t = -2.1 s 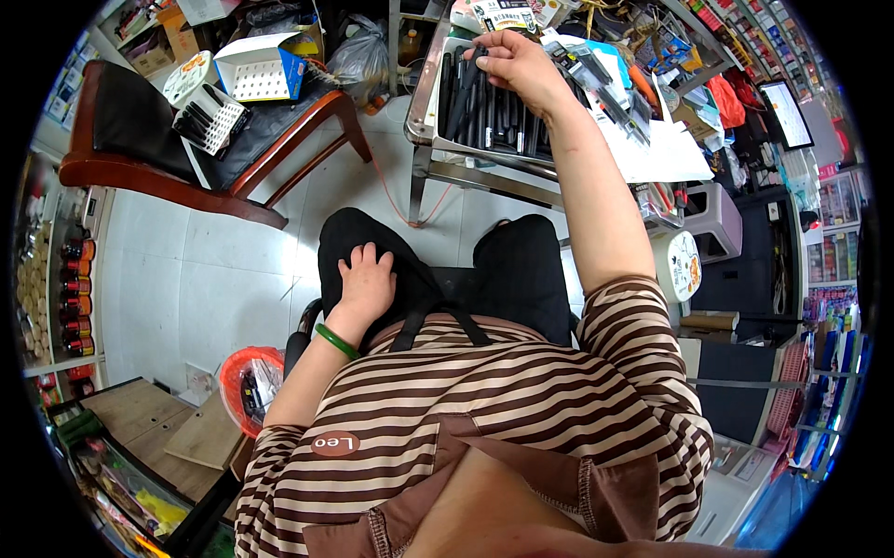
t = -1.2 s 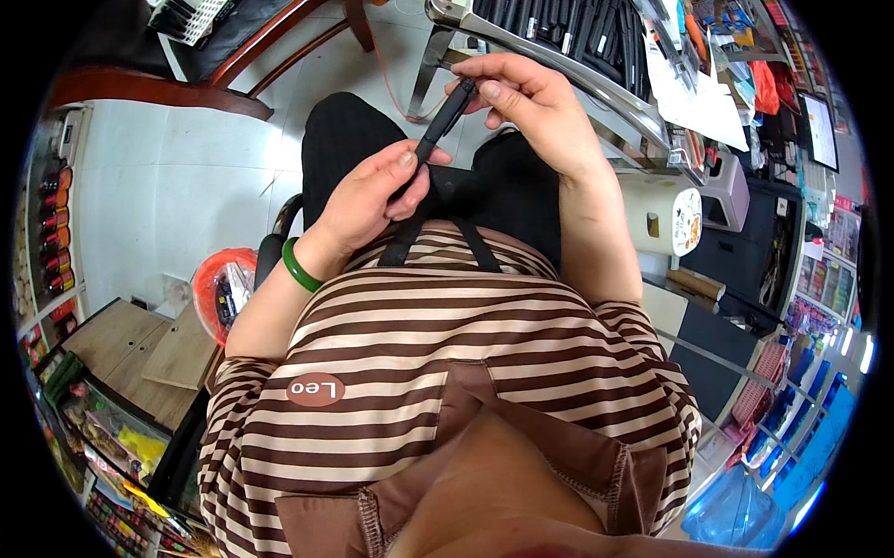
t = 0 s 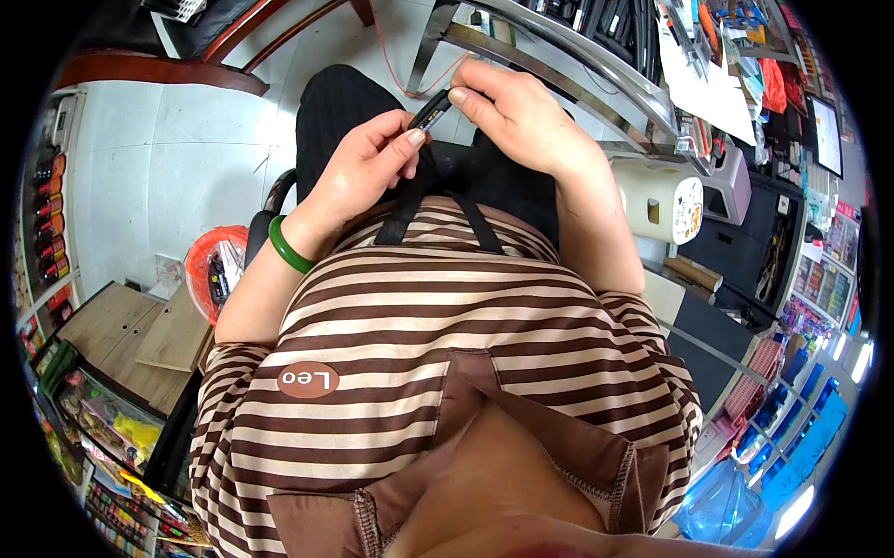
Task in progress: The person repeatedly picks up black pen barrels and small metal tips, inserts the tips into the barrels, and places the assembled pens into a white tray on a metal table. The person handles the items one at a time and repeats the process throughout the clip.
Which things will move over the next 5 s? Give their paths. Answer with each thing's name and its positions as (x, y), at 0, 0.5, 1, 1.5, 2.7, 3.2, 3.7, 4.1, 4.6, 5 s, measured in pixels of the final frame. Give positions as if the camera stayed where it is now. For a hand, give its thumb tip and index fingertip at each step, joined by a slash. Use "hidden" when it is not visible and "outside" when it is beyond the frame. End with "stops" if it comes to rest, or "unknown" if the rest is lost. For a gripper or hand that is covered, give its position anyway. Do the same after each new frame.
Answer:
black pen barrel: hidden hidden hidden hidden hidden hidden (398, 155) (407, 149) (424, 139) (415, 125)
black pen cap with label: (433, 110) (437, 120) (438, 111) (439, 119) (445, 101) (436, 92) (486, 67) (478, 110) (466, 128) (457, 142)
pointed pen tip section: hidden hidden hidden hidden hidden hidden (404, 100) (382, 89) (363, 92) (358, 89)
left hand: (420, 133)/(430, 145) (425, 142)/(427, 150) (419, 132)/(430, 158) (423, 138)/(429, 163) (421, 125)/(437, 132) (420, 124)/(434, 140) (385, 101)/(430, 116) (375, 102)/(404, 94) (364, 92)/(397, 80) (361, 92)/(387, 87)
right hand: (457, 95)/(468, 93) (456, 105)/(464, 114) (472, 79)/(464, 109) (456, 98)/(466, 105) (426, 109)/(431, 115) (425, 100)/(434, 109) (499, 60)/(479, 67) (471, 92)/(456, 86) (433, 131)/(421, 158) (419, 145)/(433, 139)

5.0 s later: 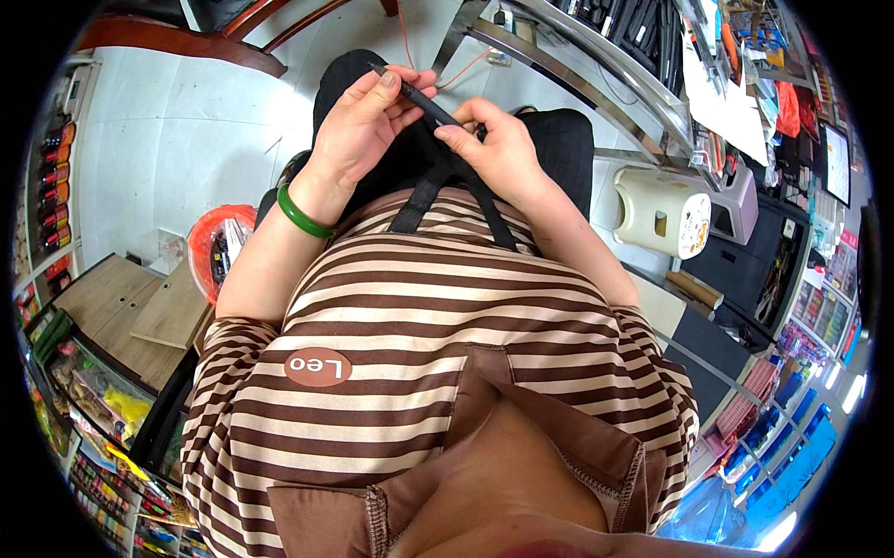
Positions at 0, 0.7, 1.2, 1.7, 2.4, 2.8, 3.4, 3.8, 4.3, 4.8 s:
black pen barrel: (439, 113) (445, 105) (446, 96) (443, 98) (434, 104) (436, 102) (434, 97) (432, 101) (442, 94) (447, 106)
black pen cap with label: (479, 134) (492, 160) (492, 159) (491, 158) (486, 160) (482, 161) (483, 161) (483, 162) hidden hidden
pointed pen tip section: (384, 73) (380, 72) (375, 72) (372, 70) (365, 66) (365, 68) (361, 67) (361, 70) (346, 65) (285, 63)
thin pen refill: hidden hidden hidden hidden hidden hidden hidden hidden (387, 78) (338, 99)
left hand: (389, 74)/(414, 73) (397, 78)/(424, 71) (390, 74)/(412, 66) (383, 73)/(404, 65) (374, 70)/(395, 66) (375, 69)/(395, 64) (372, 70)/(395, 64) (386, 74)/(414, 70) (350, 59)/(378, 54) (270, 55)/(297, 43)
right hand: (440, 133)/(455, 129) (471, 105)/(460, 117) (470, 103)/(464, 108) (472, 106)/(452, 114) (453, 120)/(442, 118) (456, 112)/(443, 116) (460, 104)/(449, 112) (467, 109)/(454, 118) (462, 108)/(460, 100) (465, 113)/(464, 107)

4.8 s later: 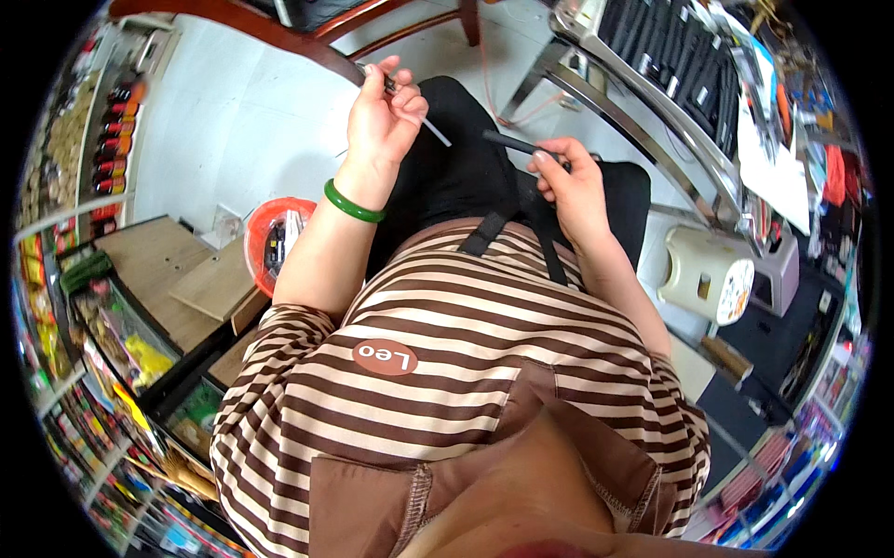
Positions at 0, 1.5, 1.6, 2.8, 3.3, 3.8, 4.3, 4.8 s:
black pen barrel: (524, 146) (515, 157) (505, 158) (450, 172) stops
black pen cap with label: hidden hidden hidden (711, 261) (716, 246) (721, 231) (726, 215) (733, 209)
pointed pen tip section: (380, 78) (456, 139) (469, 138) (457, 138) stops
thin pen refill: (425, 121) (516, 162) (520, 172) hidden hidden hidden hidden hidden
left hand: (367, 67)/(394, 61) (437, 134)/(471, 135) (463, 134)/(499, 138) (452, 126)/(474, 130) stops
right hand: (539, 155)/(538, 150) (524, 178)/(533, 168) (521, 184)/(529, 175) (731, 238)/(732, 230) (738, 213)/(738, 207) (749, 202)/(739, 195) (746, 190)/(742, 185) (753, 187)/(740, 174)

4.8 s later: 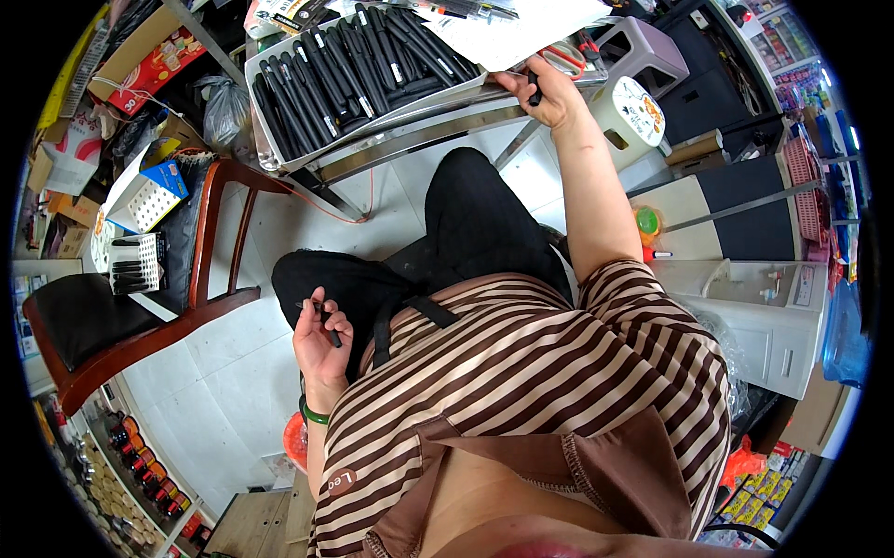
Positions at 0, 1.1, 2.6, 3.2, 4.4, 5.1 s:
black pen barrel: (330, 329) (333, 330) (341, 350) (353, 327) (326, 343) (296, 337)
pointed pen tip section: (309, 306) (312, 303) (312, 310) (321, 290) (285, 316) (270, 316)
thin pen refill: hidden (595, 94) (362, 354) (369, 345) hidden (311, 306)
left hand: (305, 302)/(318, 292) (307, 300)/(325, 291) (320, 316)/(344, 313) (332, 290)/(349, 285) (297, 315)/(313, 302) (256, 317)/(268, 304)
right hand: (524, 54)/(506, 60) (626, 96)/(619, 95) (350, 286)/(367, 291) (334, 204)/(339, 207) (345, 352)/(361, 354) (355, 302)/(353, 297)

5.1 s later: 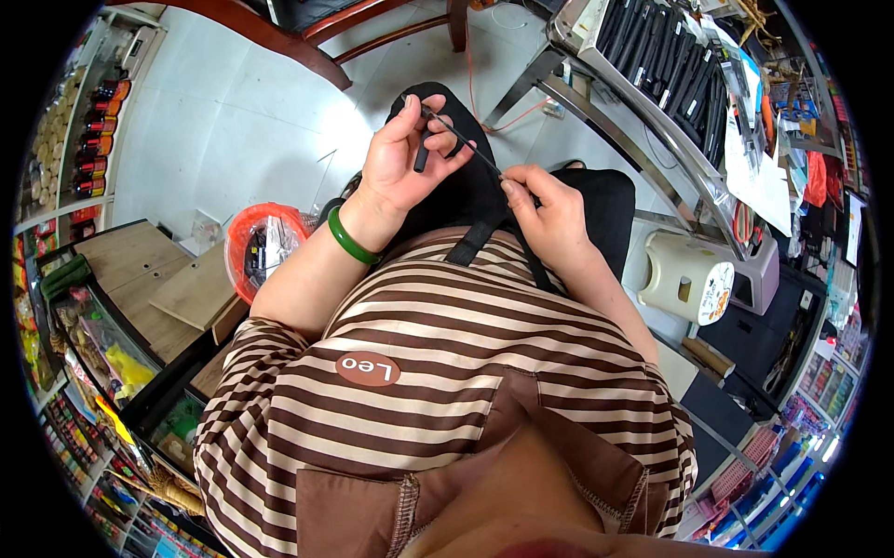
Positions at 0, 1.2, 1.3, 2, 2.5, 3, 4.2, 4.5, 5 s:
black pen barrel: (422, 151) (434, 163) (442, 171) (450, 179) (449, 171) (435, 152) (521, 195) (522, 193) (507, 190)
black pen cap with label: hidden (539, 199) (539, 197) hidden hidden (534, 177) (548, 195) (546, 191) (531, 186)
pointed pen tip section: (423, 110) (428, 108) (441, 114) (451, 120) (451, 121) (419, 108) (420, 105) (427, 107) (467, 140)
left hand: (411, 96)/(436, 101) (439, 111)/(465, 117) (452, 120)/(476, 126) (465, 131)/(488, 143) (462, 131)/(482, 138) (431, 110)/(452, 116) (423, 104)/(450, 107) (434, 110)/(462, 115) (481, 151)/(506, 158)
right hand: (508, 186)/(509, 181) (507, 191)/(508, 188) (508, 188)/(508, 188) (504, 187)/(495, 194) (499, 182)/(491, 188) (545, 154)/(536, 140) (515, 194)/(513, 191) (509, 190)/(511, 183) (497, 182)/(498, 177)

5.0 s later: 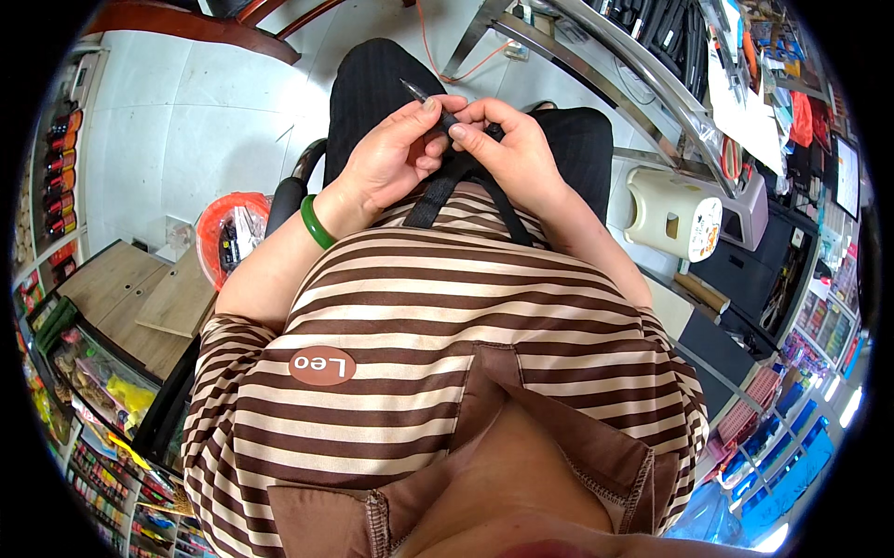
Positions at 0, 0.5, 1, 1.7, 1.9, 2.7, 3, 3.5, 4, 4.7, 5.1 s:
black pen barrel: (467, 139) (478, 151) (452, 113) (449, 102) (455, 101) (450, 101) (443, 101) (421, 117) (422, 103) (411, 103) (417, 97)
black pen cap with label: (493, 133) (501, 148) (508, 165) (509, 133) (510, 134) (509, 131) (508, 130) hidden hidden hidden hidden
pointed pen tip section: (415, 92) (419, 94) (378, 72) (378, 70) (380, 71) (371, 71) (369, 68) (365, 70) (361, 71) (354, 72) (370, 73)
left hand: (431, 101)/(461, 105) (437, 103)/(463, 113) (394, 73)/(425, 73) (393, 68)/(424, 59) (394, 71)/(420, 66) (386, 72)/(407, 68) (384, 71)/(406, 67) (373, 83)/(388, 67) (355, 72)/(378, 65) (351, 71)/(373, 63) (358, 70)/(376, 57)
right hand: (454, 133)/(456, 127) (468, 120)/(457, 121) (481, 122)/(468, 135) (473, 121)/(475, 121) (476, 122)/(477, 114) (471, 123)/(479, 104) (466, 124)/(465, 119) (443, 135)/(451, 122) (440, 131)/(445, 123) (439, 120)/(439, 122) (445, 116)/(451, 111)

